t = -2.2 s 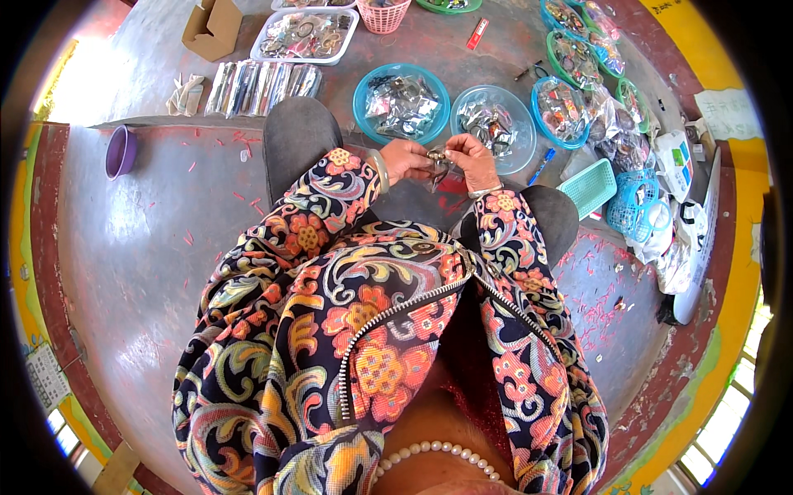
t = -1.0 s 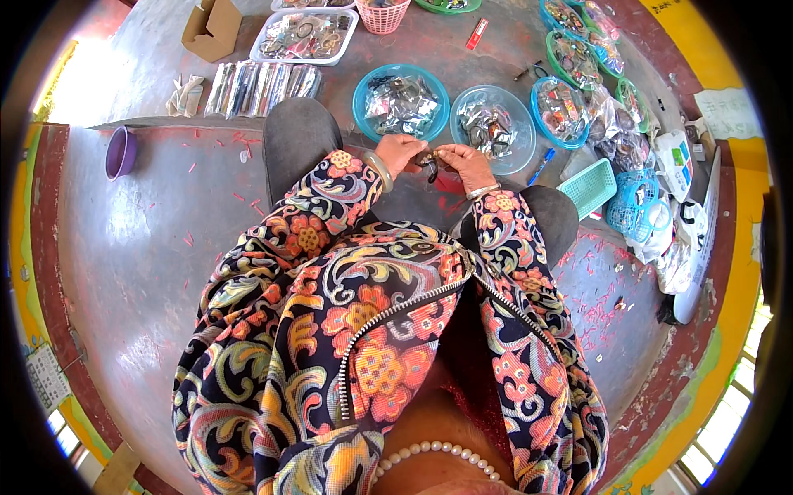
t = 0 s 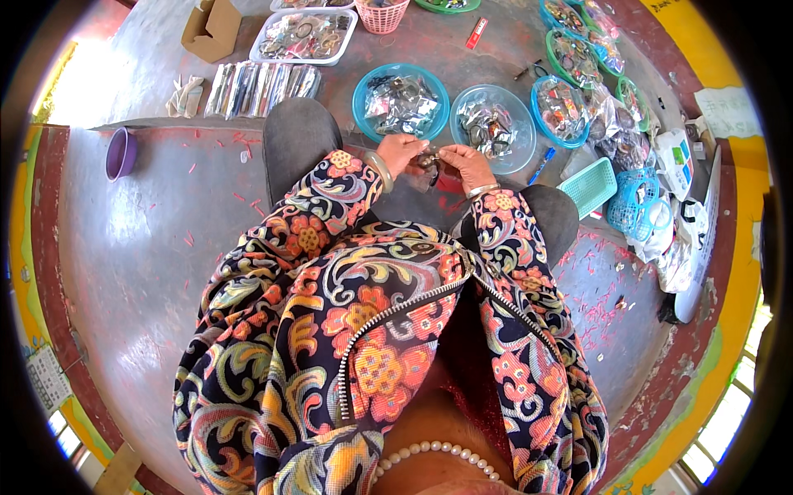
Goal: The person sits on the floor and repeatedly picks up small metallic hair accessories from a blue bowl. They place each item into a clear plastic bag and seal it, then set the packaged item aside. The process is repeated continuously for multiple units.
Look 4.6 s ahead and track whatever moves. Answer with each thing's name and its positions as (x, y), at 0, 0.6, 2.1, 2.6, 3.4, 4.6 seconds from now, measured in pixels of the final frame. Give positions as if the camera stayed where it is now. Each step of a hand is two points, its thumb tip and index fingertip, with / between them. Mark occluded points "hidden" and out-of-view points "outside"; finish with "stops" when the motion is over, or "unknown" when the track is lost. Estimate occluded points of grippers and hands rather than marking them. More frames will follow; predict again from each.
left hand: (427, 144)/(428, 149) (422, 156)/(424, 154) (396, 139)/(392, 132) (398, 159)/(405, 179) (511, 491)/outside (428, 166)/(422, 138)
right hand: (445, 152)/(441, 153) (454, 146)/(449, 148) (455, 158)/(449, 160) (506, 138)/(504, 140) (484, 145)/(483, 143) (441, 167)/(437, 165)

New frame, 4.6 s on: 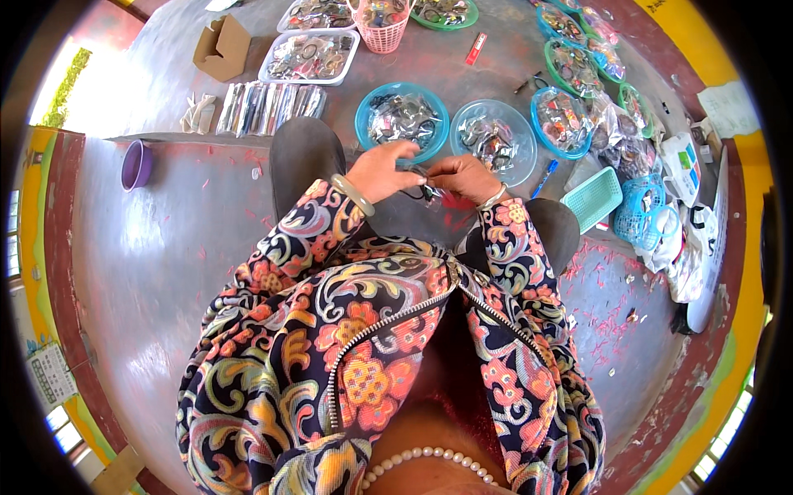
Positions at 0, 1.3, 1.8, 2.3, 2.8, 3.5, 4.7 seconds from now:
bagged black hair tie with green ornament: (423, 186) (420, 168) (412, 159) (434, 157) (416, 178) (418, 179) (418, 184)
left hand: (419, 178)/(414, 152) (411, 170)/(412, 166) (394, 156)/(397, 145) (412, 173)/(419, 153) (412, 172)/(413, 167) (408, 171)/(413, 166) (412, 179)/(415, 173)
right hand: (434, 179)/(430, 177) (434, 162)/(431, 161) (428, 166)/(420, 162) (434, 160)/(427, 159) (425, 180)/(425, 161) (432, 168)/(427, 166) (424, 181)/(423, 175)

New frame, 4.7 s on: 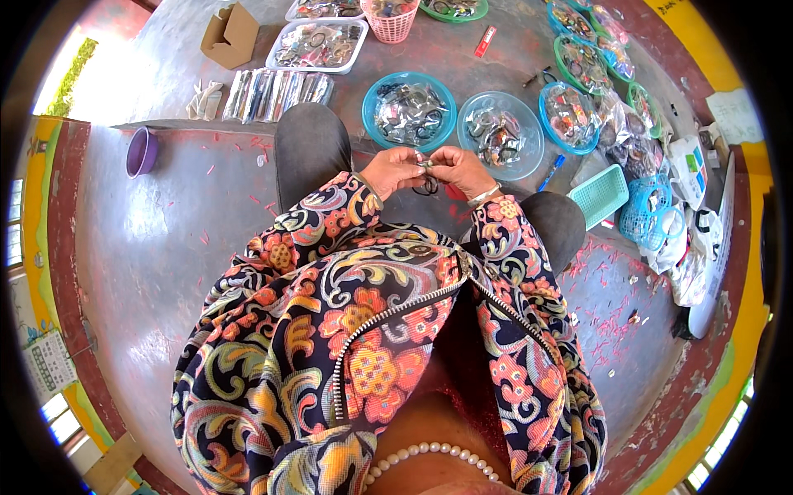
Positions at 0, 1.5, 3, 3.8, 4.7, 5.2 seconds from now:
bagged black hair tie with green ornament: (425, 173) (420, 167) stops
right hand: (431, 170)/(431, 165) (429, 162)/(429, 163) (426, 167)/(422, 174) (425, 166)/(425, 169) (429, 161)/(427, 159) (435, 154)/(433, 156)

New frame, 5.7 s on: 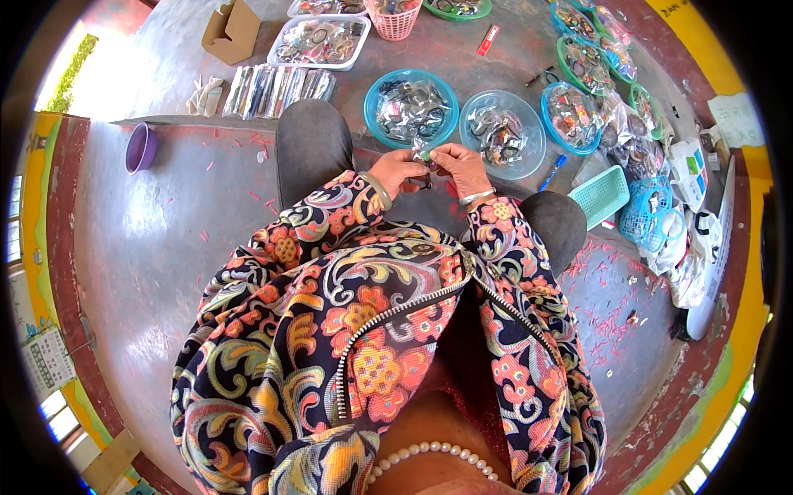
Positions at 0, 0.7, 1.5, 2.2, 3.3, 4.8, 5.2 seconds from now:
bagged black hair tie with green ornament: (423, 166) (421, 162) (425, 161) (429, 159) (431, 161) (427, 159) (418, 143)
left hand: (426, 168)/(426, 164) (420, 164)/(425, 156) (422, 162)/(423, 157) (421, 159)/(428, 158) (418, 150)/(425, 155) (416, 154)/(415, 151) (406, 137)/(404, 135)
right hand: (435, 154)/(433, 155) (439, 152)/(436, 156) (438, 154)/(435, 157) (442, 151)/(438, 155) (444, 149)/(440, 150) (439, 154)/(437, 158) (455, 148)/(450, 151)

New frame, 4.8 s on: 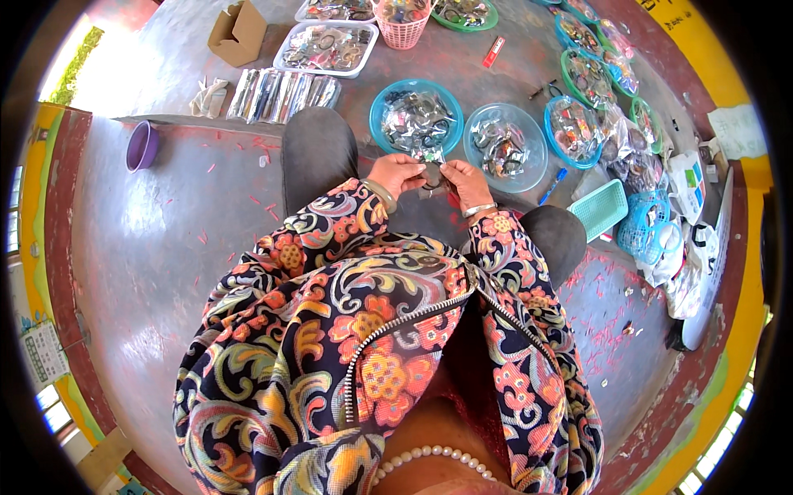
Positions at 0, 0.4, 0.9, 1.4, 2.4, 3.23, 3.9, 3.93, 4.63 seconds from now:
bagged black hair tie with green ornament: (431, 171) (423, 154) (422, 137) hidden hidden hidden hidden hidden hidden
clear bag with pale pink hair accessory: hidden hidden hidden hidden hidden hidden (508, 140) (501, 135) (441, 157)
left hand: (421, 166)/(420, 163) (411, 148)/(409, 146) (402, 128)/(403, 130) (405, 122)/(409, 121) (415, 167)/(419, 169) (411, 172)/(415, 176) (419, 165)/(423, 168) (418, 163)/(422, 166) (426, 159)/(430, 154)
right hand: (444, 166)/(442, 170) (459, 161)/(454, 163) (455, 166)/(448, 168) (488, 164)/(483, 164) (525, 145)/(519, 146) (523, 159)/(514, 159) (523, 131)/(515, 129) (519, 128)/(510, 125) (460, 160)/(457, 158)

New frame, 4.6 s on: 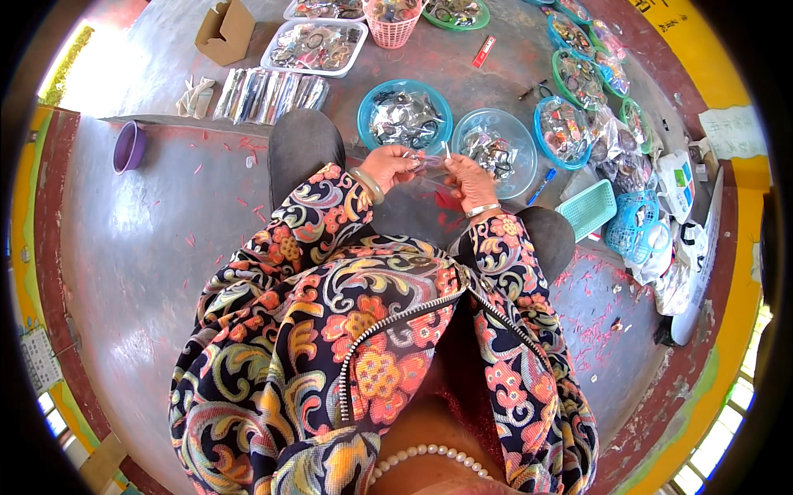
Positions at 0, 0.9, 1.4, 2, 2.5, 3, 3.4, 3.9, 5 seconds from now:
clear bag with pale pink hair accessory: (431, 160) (425, 173) (426, 176) (431, 159) (431, 161) (427, 159) (423, 169) (426, 161) hidden
left hand: (416, 162)/(420, 156) (422, 172)/(419, 170) (421, 174)/(421, 168) (416, 164)/(427, 155) (424, 176)/(435, 160) (424, 165)/(429, 159) (422, 180)/(426, 172) (418, 170)/(417, 169) (413, 151)/(419, 156)
right hand: (451, 162)/(448, 160) (433, 173)/(431, 172) (432, 175)/(432, 175) (446, 161)/(434, 167) (447, 163)/(441, 166) (438, 168)/(434, 171) (439, 166)/(435, 170) (448, 163)/(442, 169) (523, 140)/(520, 140)

